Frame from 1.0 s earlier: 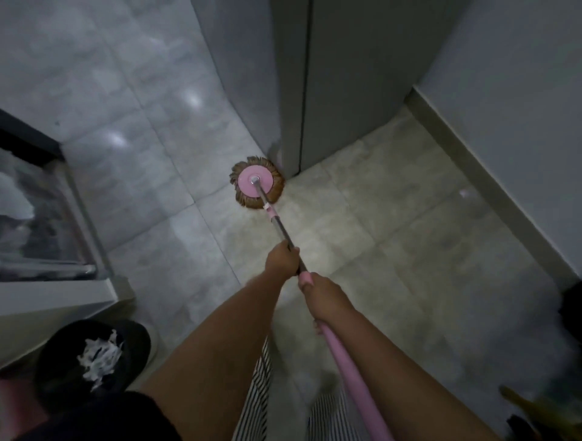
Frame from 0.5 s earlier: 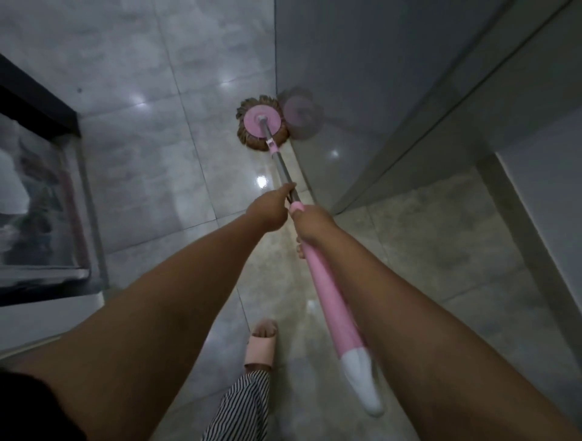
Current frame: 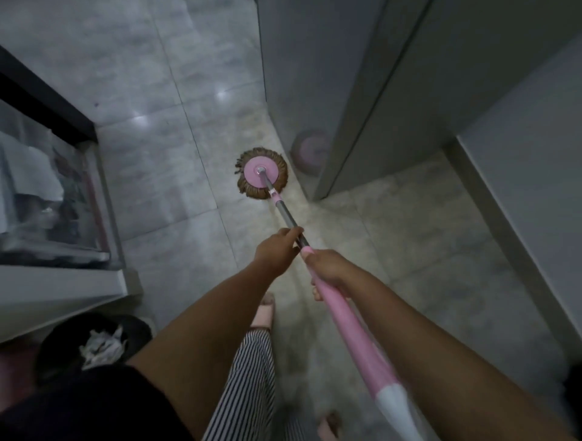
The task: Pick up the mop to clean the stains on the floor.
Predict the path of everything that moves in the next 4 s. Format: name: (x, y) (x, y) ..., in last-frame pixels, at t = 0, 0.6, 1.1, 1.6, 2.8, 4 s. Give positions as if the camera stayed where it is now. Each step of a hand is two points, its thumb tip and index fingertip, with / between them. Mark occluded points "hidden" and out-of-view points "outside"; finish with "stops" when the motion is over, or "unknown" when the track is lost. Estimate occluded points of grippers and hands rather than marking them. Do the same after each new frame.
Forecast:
pink-handled spin mop: (306, 250) (453, 440) outside hidden hidden hidden
left hand: (300, 254)/(302, 235) (424, 402)/(402, 381) (407, 425)/(381, 398) unknown
right hand: (307, 255)/(308, 267) outside unknown

